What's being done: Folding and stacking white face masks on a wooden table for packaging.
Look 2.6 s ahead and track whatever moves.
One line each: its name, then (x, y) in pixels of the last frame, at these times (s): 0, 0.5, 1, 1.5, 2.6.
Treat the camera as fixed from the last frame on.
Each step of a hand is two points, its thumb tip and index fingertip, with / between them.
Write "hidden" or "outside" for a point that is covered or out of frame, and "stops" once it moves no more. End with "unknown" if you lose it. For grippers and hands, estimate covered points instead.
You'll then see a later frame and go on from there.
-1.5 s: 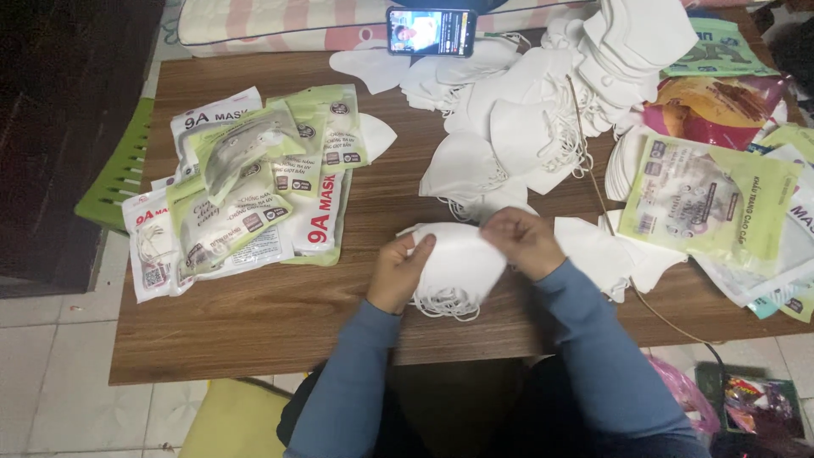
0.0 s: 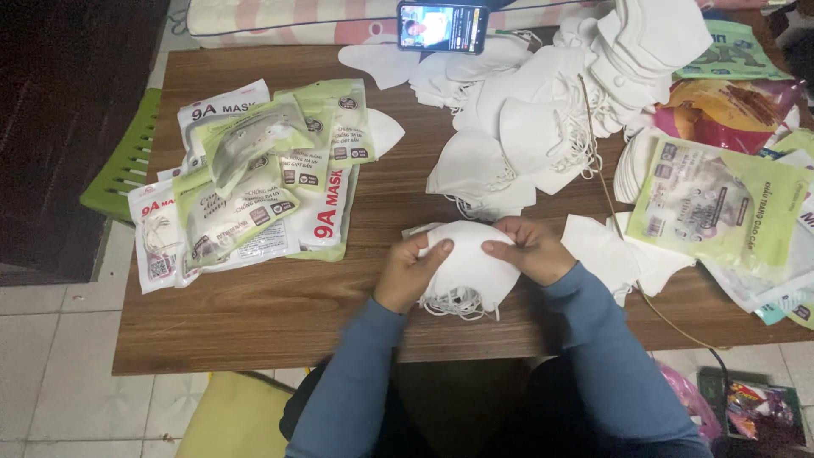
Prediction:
stack of folded white masks: (468, 263) (380, 214) (398, 220) (430, 239) (458, 255)
stack of folded white masks: hidden (449, 262) (475, 260) (522, 235) (536, 225)
left hand: (456, 242)/(456, 235) (354, 204)/(365, 194) (365, 208)/(373, 195) (407, 224)/(382, 189) (438, 233)/(441, 241)
right hand: (480, 246)/(485, 243) (453, 255)/(470, 220) (484, 263)/(495, 224) (549, 220)/(559, 201) (483, 269)/(475, 225)

